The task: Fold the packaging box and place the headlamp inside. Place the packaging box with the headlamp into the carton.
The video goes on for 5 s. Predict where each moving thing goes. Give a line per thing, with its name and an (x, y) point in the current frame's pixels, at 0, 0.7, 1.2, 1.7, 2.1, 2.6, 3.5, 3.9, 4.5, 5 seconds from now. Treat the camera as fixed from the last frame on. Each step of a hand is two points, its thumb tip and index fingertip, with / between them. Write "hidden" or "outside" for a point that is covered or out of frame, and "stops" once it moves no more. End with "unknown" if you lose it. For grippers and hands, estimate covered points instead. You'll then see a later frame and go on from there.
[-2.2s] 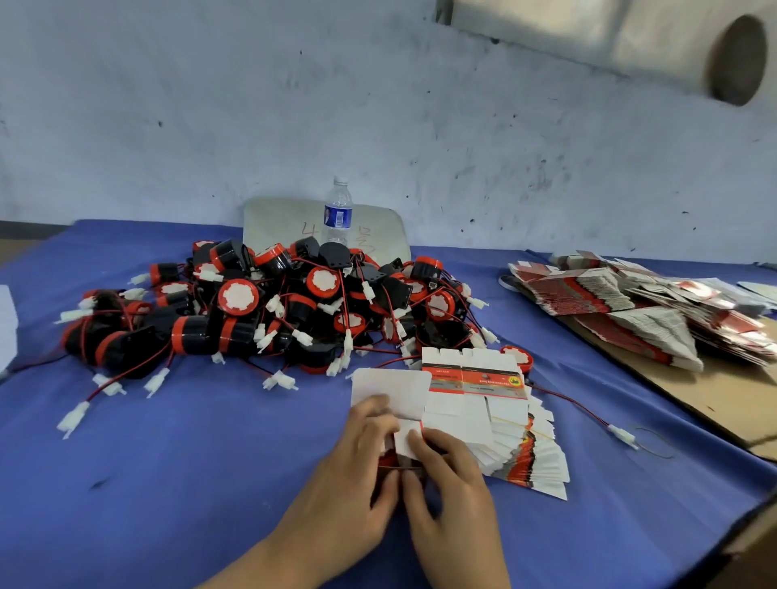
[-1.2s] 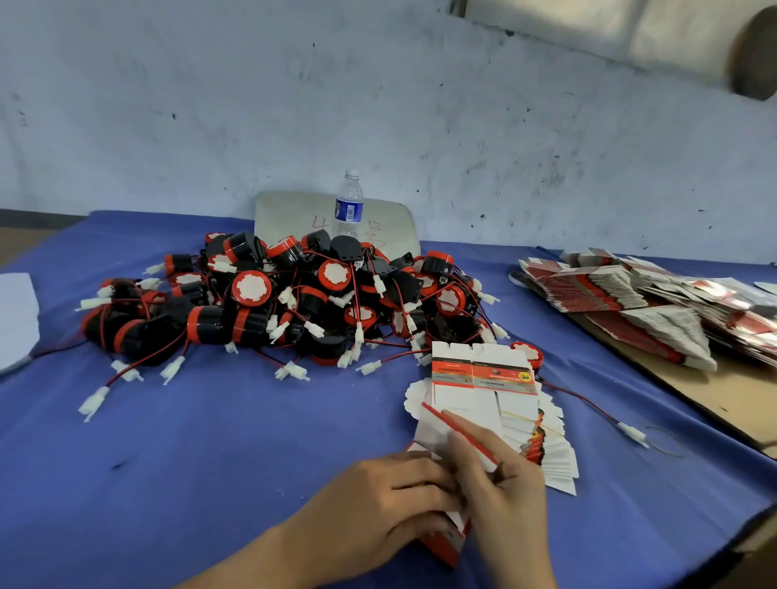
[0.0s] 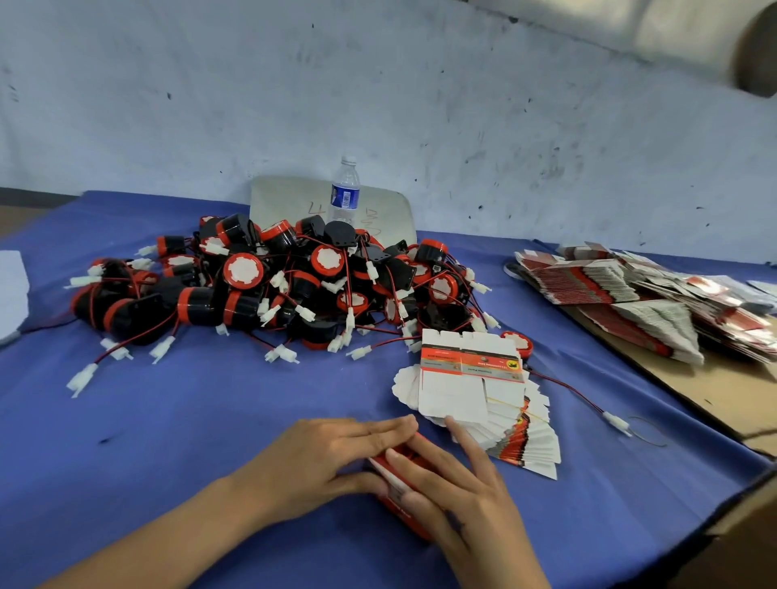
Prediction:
red and white packaging box: (410, 488) (410, 479) outside hidden hidden hidden hidden hidden hidden hidden
red and white packaging box: (470, 372) (470, 372) (470, 372) (470, 372) (480, 371) (478, 366) (481, 459) (463, 424) (450, 420) (442, 435)
left hand: (394, 481)/(419, 416) (380, 499)/(403, 420) outside (571, 394)/(524, 326) (478, 389)/(446, 351) (478, 369)/(441, 314) (469, 501)/(460, 375) (453, 451)/(415, 347) (455, 441)/(400, 340) (418, 403)/(396, 338)
right hand: (411, 477)/(388, 446) (402, 498)/(405, 457) (578, 456)/(541, 457) (626, 421)/(577, 420) (551, 445)/(513, 447) (540, 441)/(506, 442) (470, 458)/(500, 365) (499, 421)/(512, 336) (461, 427)/(491, 363) (441, 466)/(443, 358)

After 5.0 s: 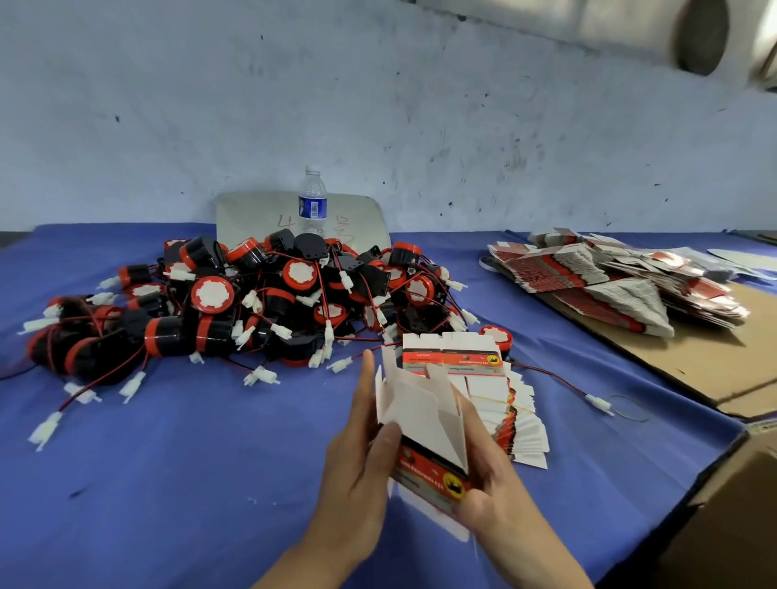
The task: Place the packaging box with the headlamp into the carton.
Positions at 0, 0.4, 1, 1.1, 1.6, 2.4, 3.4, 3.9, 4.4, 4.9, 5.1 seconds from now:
red and white packaging box: (425, 447) (429, 437) (438, 452) (442, 455) (446, 464) (451, 469) (414, 462) (414, 470) (414, 470) (414, 470) (400, 463)
black and red headlamp with wire: (295, 349) (295, 349) (295, 349) (295, 349) (295, 349) (295, 349) (300, 342) (354, 242) (427, 423) (473, 379) (434, 390)
left hand: (399, 415)/(373, 350) (386, 396)/(375, 349) (438, 442)/(396, 349) (446, 445)/(402, 350) (446, 457)/(440, 381) (445, 465)/(437, 412) (302, 365)/(316, 314) (370, 227)/(339, 214) (430, 363)/(470, 397) (373, 357)/(363, 312) (411, 470)/(384, 365)
right hand: (425, 481)/(420, 366) (413, 447)/(432, 364) (435, 424)/(435, 447) (438, 433)/(436, 448) (449, 423)/(432, 413) (470, 408)/(447, 375) (440, 396)/(442, 428) (520, 379)/(509, 381) (446, 432)/(481, 328) (449, 412)/(479, 352) (417, 421)/(440, 364)

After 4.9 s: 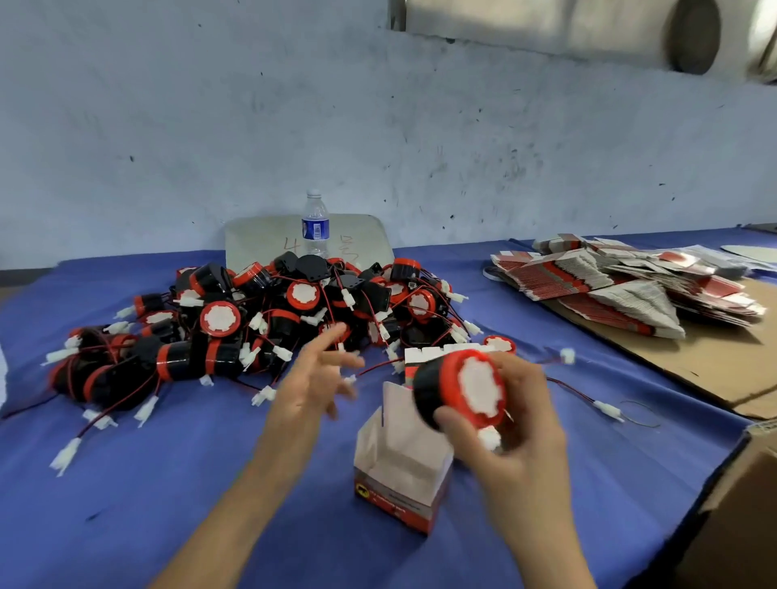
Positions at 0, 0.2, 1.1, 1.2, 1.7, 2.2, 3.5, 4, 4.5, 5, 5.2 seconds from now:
red and white packaging box: (402, 474) (402, 477) (408, 454) (411, 456) (409, 456) (414, 453) (412, 443) (411, 446) (421, 447) (414, 455) (412, 459)
black and red headlamp with wire: (459, 390) (419, 403) (389, 450) (391, 452) (390, 452) (400, 455) hidden hidden hidden (394, 443) (392, 443)
left hand: (363, 372)/(360, 329) (413, 484)/(386, 379) (431, 471)/(412, 454) (429, 473)/(403, 460) (433, 477)/(400, 454) (437, 485)/(404, 400) (429, 471)/(441, 430) (448, 476)/(444, 441) (432, 456)/(449, 442) (410, 447)/(401, 375) (400, 449)/(387, 368)
right hand: (437, 423)/(467, 364) (407, 433)/(430, 377) (427, 427)/(415, 413) (460, 407)/(464, 376) (449, 393)/(459, 385) (446, 461)/(451, 459) (434, 456)/(426, 406) (447, 434)/(446, 397) (433, 436)/(433, 411) (427, 449)/(426, 408) (424, 453)/(422, 407)

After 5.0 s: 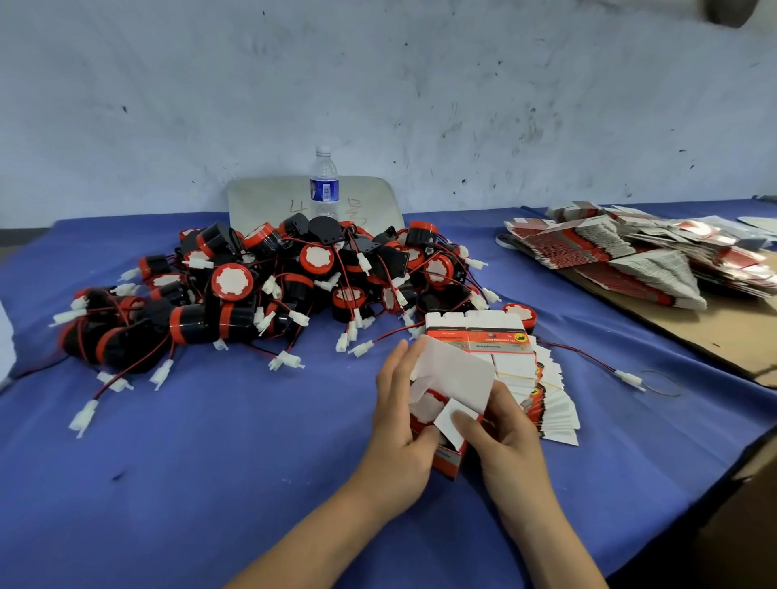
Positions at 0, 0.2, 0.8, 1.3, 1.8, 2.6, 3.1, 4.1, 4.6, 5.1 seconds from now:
red and white packaging box: (446, 421) (444, 425) (443, 432) (462, 447) (459, 449) (459, 450) (464, 455) (468, 445) (493, 415) outside
left hand: (437, 413)/(430, 341) (426, 415)/(415, 334) (417, 422)/(440, 389) (454, 435)/(474, 412) (467, 444)/(460, 430) (432, 421)/(444, 401) (426, 415)/(446, 397) (460, 465)/(476, 402) (469, 434)/(449, 362) (420, 398)/(418, 347)
right hand: (454, 415)/(453, 374) (449, 419)/(449, 374) (433, 429)/(416, 394) (459, 407)/(457, 377) (461, 423)/(454, 391) (456, 450)/(442, 412) (467, 472)/(437, 423) (462, 466)/(454, 421) (476, 446)/(503, 399) outside

